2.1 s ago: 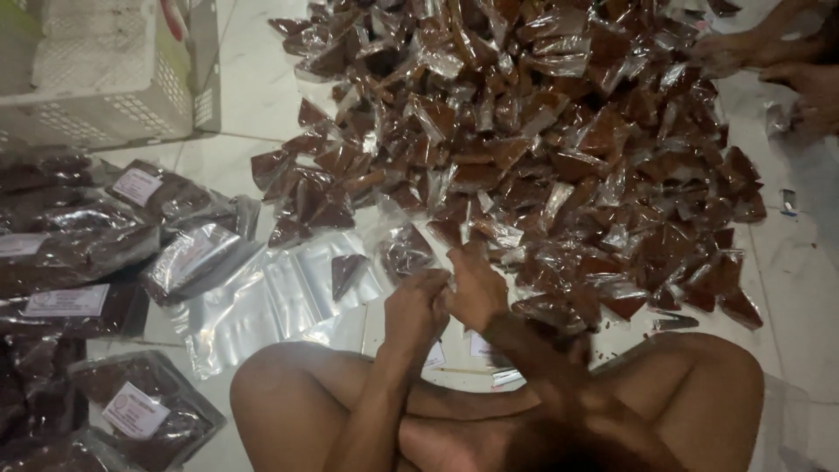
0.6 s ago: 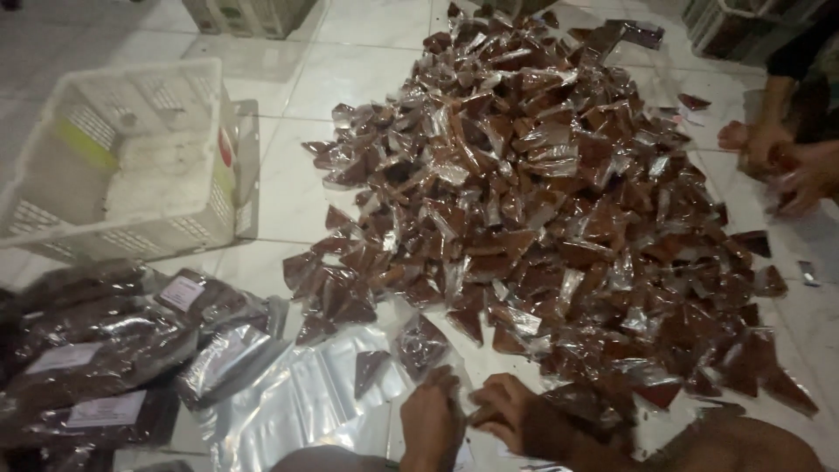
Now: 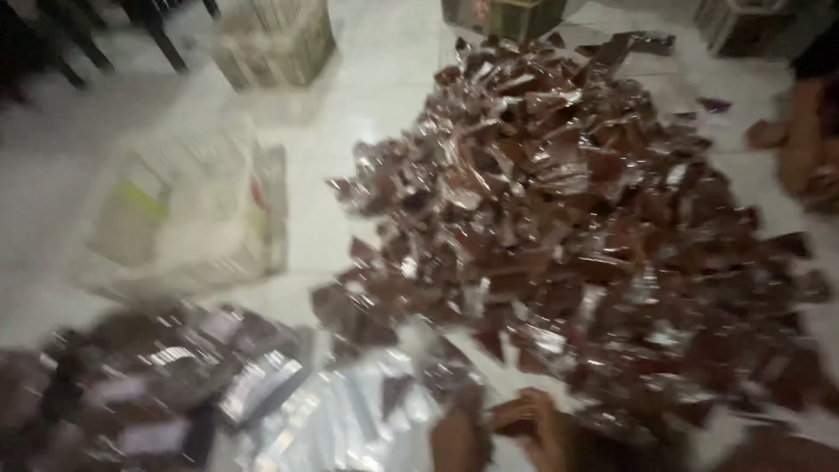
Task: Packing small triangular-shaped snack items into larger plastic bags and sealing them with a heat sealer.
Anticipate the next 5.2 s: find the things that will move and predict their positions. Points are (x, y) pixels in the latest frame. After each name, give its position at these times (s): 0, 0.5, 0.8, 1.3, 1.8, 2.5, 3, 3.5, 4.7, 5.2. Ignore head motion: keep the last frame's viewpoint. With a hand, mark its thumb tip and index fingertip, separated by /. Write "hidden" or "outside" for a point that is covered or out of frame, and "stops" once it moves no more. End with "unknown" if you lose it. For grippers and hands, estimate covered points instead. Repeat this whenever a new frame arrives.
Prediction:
clear plastic bag of snacks: (443, 367) (423, 381) (444, 380) (445, 378) (429, 354) (444, 373) (441, 380) (441, 388) (429, 392) (428, 390)
white paper label: outside outside outside outside outside outside outside outside outside (516, 467)
bunch of wrapped brown triangular snacks: hidden hidden hidden (501, 290) (437, 346) (501, 378) (496, 424) (471, 446) hidden hidden
left hand: (478, 419)/(480, 389) (473, 426)/(486, 393) (473, 446)/(485, 437) (447, 443)/(453, 395) (453, 400)/(433, 366) (471, 421)/(451, 365) (460, 438)/(458, 419) (450, 459)/(415, 424) (474, 460)/(477, 450) (482, 460)/(472, 448)
right hand: (523, 431)/(520, 388) (471, 419)/(479, 399) (474, 424)/(474, 386) (504, 340)/(478, 319) (430, 353)/(438, 357) (506, 386)/(493, 364) (513, 445)/(489, 420) (485, 469)/(486, 438) (469, 428)/(464, 410) outside/(521, 449)

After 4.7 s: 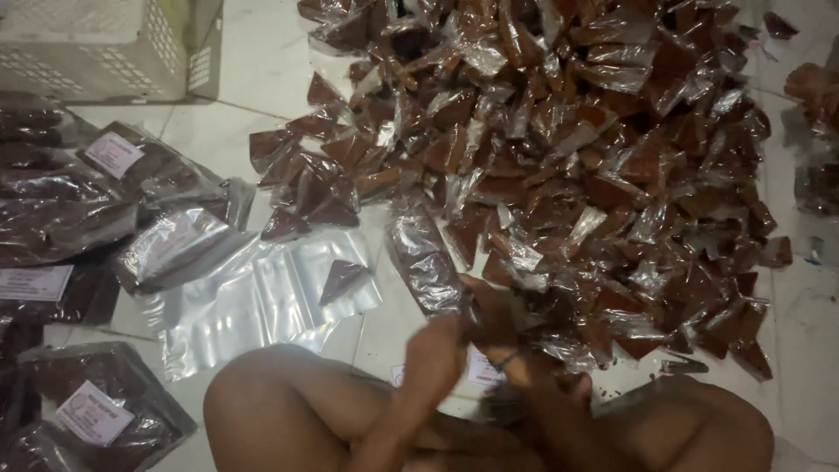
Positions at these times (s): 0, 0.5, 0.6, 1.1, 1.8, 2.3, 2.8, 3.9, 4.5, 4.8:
clear plastic bag of snacks: (427, 265) (428, 264) (430, 264) (424, 270) (423, 274) (425, 267) (424, 270) (426, 274) (430, 276) (427, 282)
white paper label: (482, 364) (501, 349) (501, 349) (502, 348) (484, 353) (476, 377) (480, 381) (472, 339) (452, 317) (444, 315)
left hand: (464, 339)/(468, 330) (473, 341)/(463, 327) (477, 346)/(461, 330) (494, 357)/(484, 338) (465, 348)/(445, 319) (441, 350)/(442, 333) (448, 341)/(436, 337) (468, 367)/(466, 358) (480, 371)/(478, 368) (480, 383)/(482, 377)
right hand: (463, 307)/(458, 287) (507, 358)/(508, 333) (501, 361)/(505, 334) (506, 367)/(505, 349) (493, 361)/(492, 354) (485, 378)/(486, 367) (490, 382)/(493, 381) (481, 387)/(467, 362) (486, 354)/(481, 327) (488, 318)/(475, 325)

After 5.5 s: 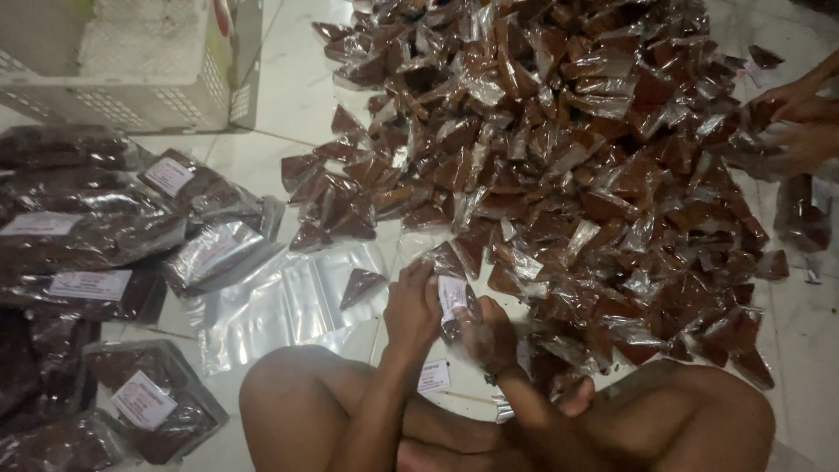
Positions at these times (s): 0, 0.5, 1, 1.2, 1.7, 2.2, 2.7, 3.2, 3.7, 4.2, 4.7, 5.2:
clear plastic bag of snacks: (450, 291) (454, 290) (443, 283) (440, 280) (438, 266) (434, 267) (432, 276) stops
white paper label: (452, 296) (455, 293) (449, 284) (444, 275) (444, 265) (438, 266) (434, 273) stops
stack of wrapped brown triangular snacks: hidden hidden hidden hidden hidden (568, 172) (545, 170) (518, 215) (480, 286) (427, 351) (422, 354) (446, 347)
left hand: (433, 281)/(433, 266) (444, 287)/(438, 269) (459, 304)/(430, 270) (451, 303)/(433, 270) (470, 304)/(463, 270) (457, 302)/(455, 273) (461, 351)/(434, 316) (433, 335)/(431, 312) (415, 338)/(430, 316) (367, 330)/(444, 313) (409, 327)/(423, 322) (471, 360)/(470, 346)
right hand: (460, 316)/(473, 320) (459, 309)/(476, 320) (464, 328)/(468, 312) (478, 327)/(470, 313) (517, 52)/(548, 32) (561, 182)/(580, 137) (531, 189)/(531, 162) (507, 243)/(509, 203) (473, 303)/(459, 288) (508, 300)/(494, 289) (512, 297)/(512, 286) (490, 334)/(485, 300)

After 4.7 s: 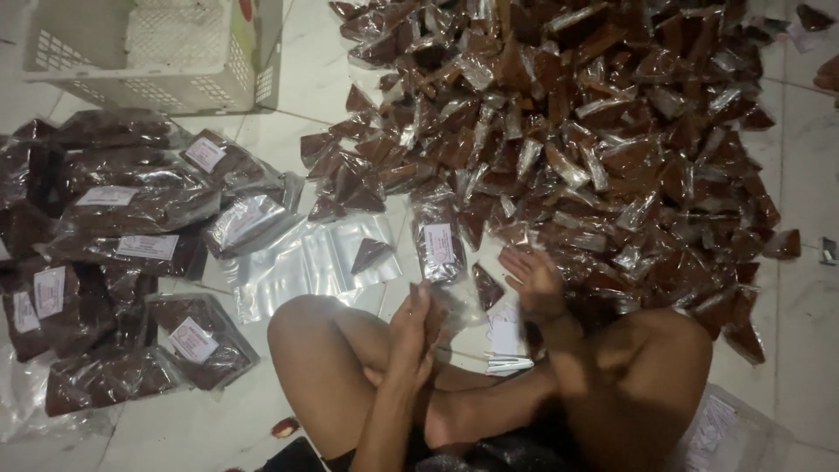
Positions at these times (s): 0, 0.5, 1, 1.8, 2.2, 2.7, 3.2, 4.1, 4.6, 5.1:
clear plastic bag of snacks: (439, 244) (439, 244) (439, 244) (439, 244) (439, 244) (439, 244) (439, 248) (445, 261) (442, 261) (479, 282)
stack of wrapped brown triangular snacks: (430, 312) (452, 308) (475, 307) (462, 313) (469, 310) (495, 330) (490, 340) (479, 313) (460, 292) hidden
left hand: (418, 288)/(434, 283) (473, 322)/(475, 309) (452, 323)/(462, 302) (437, 306)/(457, 295) (442, 306)/(457, 292) (459, 317)/(449, 293) (451, 329)/(454, 309) (479, 354)/(484, 314) (475, 350)/(460, 327) (454, 298)/(443, 246)
right hand: (526, 263)/(528, 251) (495, 300)/(494, 267) (500, 291)/(489, 297) (484, 341)/(463, 308) (472, 334)/(473, 298) (495, 356)/(504, 327) (488, 359)/(494, 333) (484, 322)/(482, 308) (471, 330)/(480, 302) (538, 301)/(530, 275)

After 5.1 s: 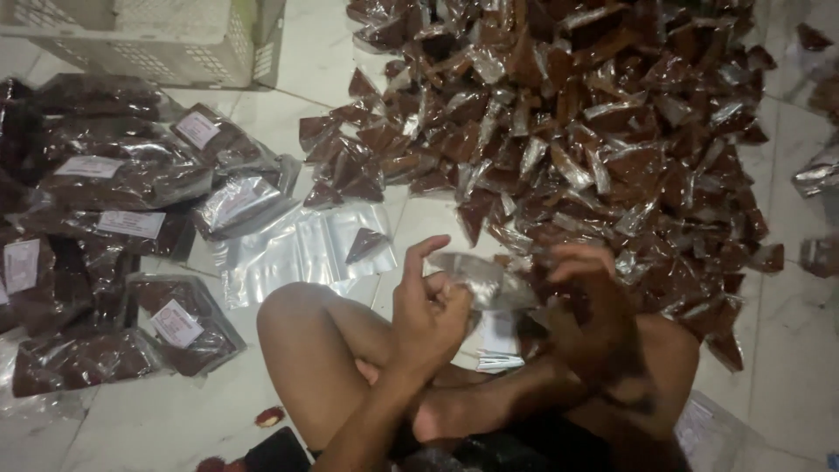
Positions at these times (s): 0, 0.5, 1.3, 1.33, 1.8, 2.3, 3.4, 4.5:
clear plastic bag of snacks: (485, 282) (485, 316) (505, 363) (506, 363) (507, 368) (511, 345) (513, 340) (500, 348)
left hand: (458, 297)/(450, 245) (440, 304)/(428, 258) (496, 337)/(502, 343) (494, 334)/(501, 338) (493, 343)/(496, 353) (492, 330)/(495, 338) (494, 364)/(496, 343) (504, 352)/(502, 349)
right hand: (538, 304)/(533, 277) (507, 376)/(489, 331) (505, 396)/(491, 368) (502, 392)/(484, 368) (523, 391)/(520, 371) (562, 402)/(538, 361) (561, 314)/(550, 300) (622, 362)/(561, 331)

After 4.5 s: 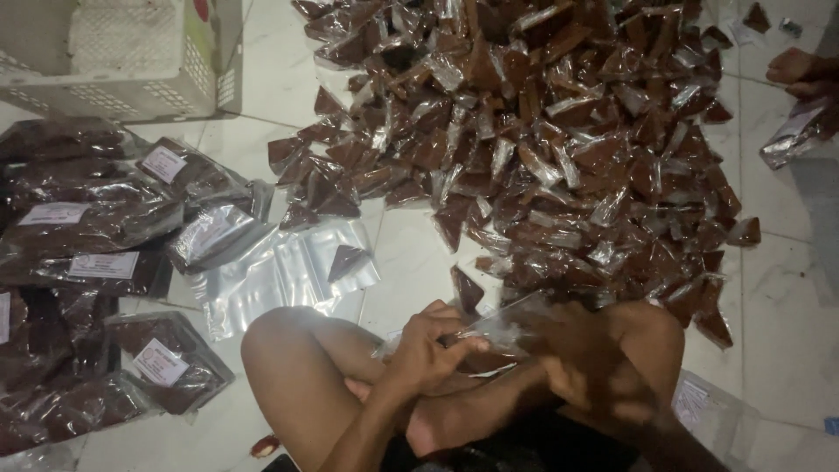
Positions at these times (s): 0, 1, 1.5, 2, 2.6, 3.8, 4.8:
clear plastic bag of snacks: (478, 344) (481, 335) (477, 340) (469, 341) (469, 350) (451, 351) (431, 339)
left hand: (484, 347)/(483, 344) (473, 334)/(476, 342) (463, 326)/(468, 326) (467, 331)/(465, 314) (472, 340)/(467, 319) (449, 337)/(449, 336) (420, 326)/(422, 327)
right hand: (599, 345)/(537, 320) (493, 338)/(498, 305) (483, 331)/(497, 316) (482, 334)/(480, 323) (489, 342)/(503, 335) (462, 335)/(461, 338) (491, 333)/(500, 332)

